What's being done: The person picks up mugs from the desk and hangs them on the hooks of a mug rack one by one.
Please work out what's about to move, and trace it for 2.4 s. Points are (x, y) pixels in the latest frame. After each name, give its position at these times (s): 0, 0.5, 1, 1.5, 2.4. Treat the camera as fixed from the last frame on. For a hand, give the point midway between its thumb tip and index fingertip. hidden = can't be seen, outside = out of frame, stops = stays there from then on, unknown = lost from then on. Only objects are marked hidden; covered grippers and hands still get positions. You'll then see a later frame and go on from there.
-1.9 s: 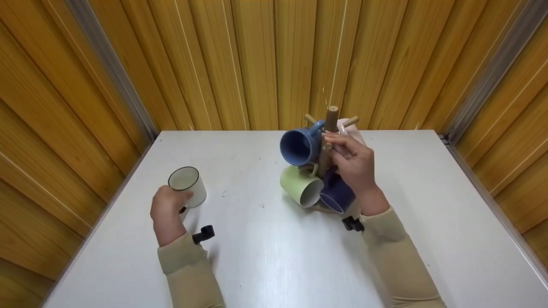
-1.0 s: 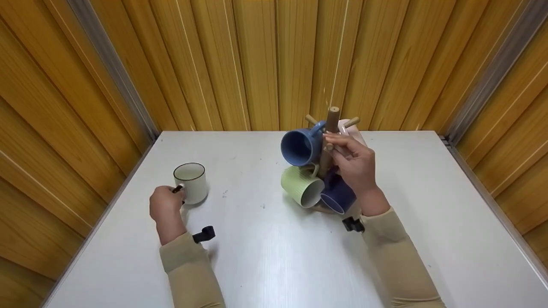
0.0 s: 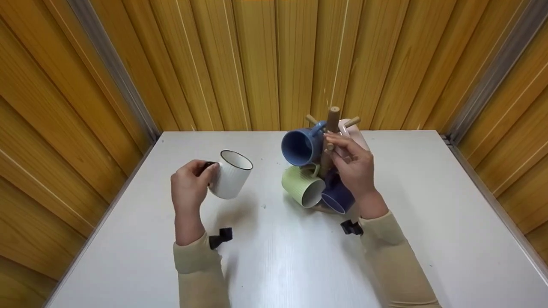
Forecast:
white mug with black handle: (230, 175) (268, 186) (291, 203) (319, 190) (333, 171)
left hand: (218, 168) (259, 177) (290, 189) (297, 178) (317, 178)
right hand: (332, 148) (340, 152) (299, 205) (326, 191) (344, 166)

